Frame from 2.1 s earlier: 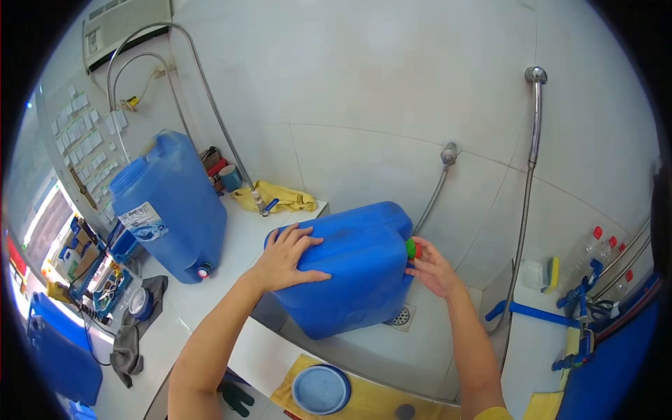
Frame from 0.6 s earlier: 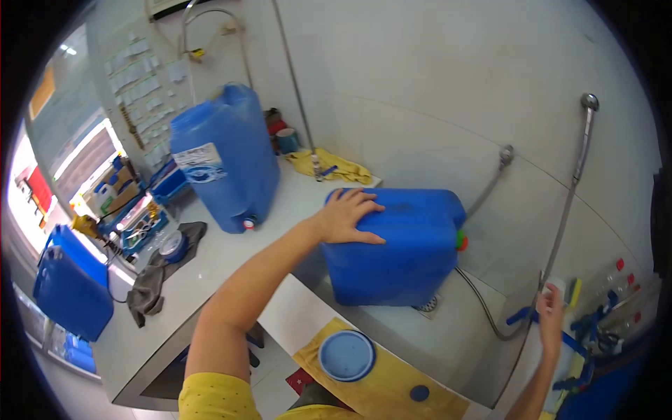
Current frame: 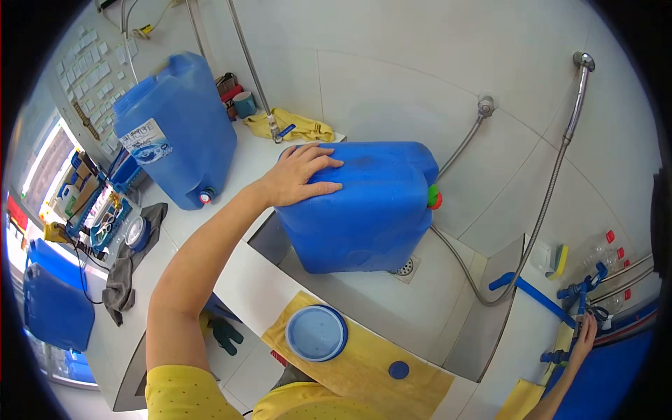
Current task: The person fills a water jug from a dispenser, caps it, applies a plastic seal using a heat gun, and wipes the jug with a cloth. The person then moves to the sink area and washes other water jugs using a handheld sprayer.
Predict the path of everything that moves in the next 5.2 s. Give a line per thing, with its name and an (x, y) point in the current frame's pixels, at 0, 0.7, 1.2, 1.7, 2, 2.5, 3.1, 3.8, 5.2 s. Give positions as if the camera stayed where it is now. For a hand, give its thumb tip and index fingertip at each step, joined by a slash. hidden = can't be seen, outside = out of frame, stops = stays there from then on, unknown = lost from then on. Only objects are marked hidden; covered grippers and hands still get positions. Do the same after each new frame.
blue water jug with green and red spigot: (357, 207) (347, 195) (363, 210) (418, 179) (479, 188) (508, 215) (498, 239) hidden hidden
small dark blue screw cap: (399, 370) (399, 370) (399, 370) (399, 370) (400, 370) (406, 366) (344, 227) (337, 252) (332, 252)
left hand: (336, 189)/(338, 166) (321, 222)/(340, 175) (290, 252)/(274, 197) (334, 219)/(306, 132) (381, 371)/(389, 354) (395, 369)/(406, 357) (332, 230)/(342, 221) (324, 281)/(325, 253) (320, 238)/(331, 251)
right hand: (582, 323)/(583, 317) (441, 256)/(440, 251) (411, 235)/(405, 234) (433, 241)/(422, 232) (433, 251)/(418, 239) (444, 267)/(432, 259) (454, 287)/(439, 276) unknown

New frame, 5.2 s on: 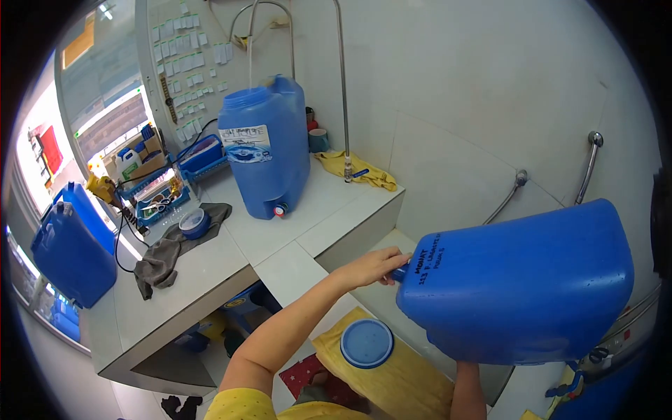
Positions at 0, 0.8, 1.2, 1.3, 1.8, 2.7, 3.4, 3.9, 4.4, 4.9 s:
blue water jug with green and red spigot: hidden (564, 282) (557, 275) (551, 267) (492, 237) (472, 270) (496, 246) (466, 176) (517, 273) (516, 284)
small dark blue screw cap: (400, 272) (452, 236) (449, 254) (435, 254) hidden hidden hidden hidden hidden hidden
large round blue jug lid: (366, 343) (422, 382) (445, 405) stops
left hand: (409, 252)/(407, 267) (413, 406)/(447, 374) (443, 382)/(454, 342) (426, 294)/(426, 275) (376, 218)/(381, 206) (356, 236)/(375, 250) (341, 230)/(364, 247) (367, 265)/(395, 287) (359, 317)/(371, 312) (291, 263)/(302, 261)

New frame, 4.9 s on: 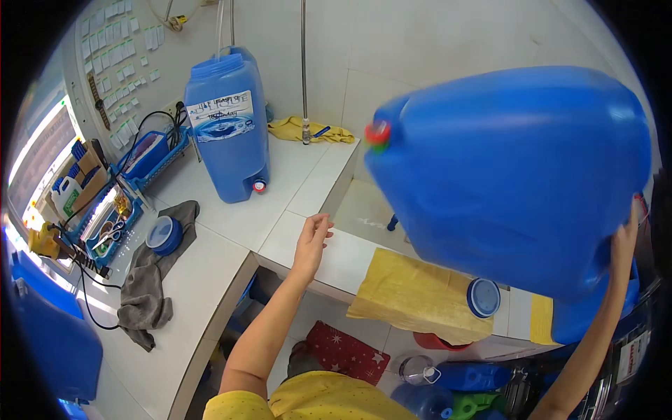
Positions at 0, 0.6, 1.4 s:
blue water jug with green and red spigot: (514, 178) (415, 190) (340, 170)
left hand: (328, 221)/(330, 218) (351, 267)/(343, 260) (213, 238)/(213, 220)
right hand: (614, 210)/(623, 190) (490, 143)/(485, 127) (293, 139)/(292, 128)

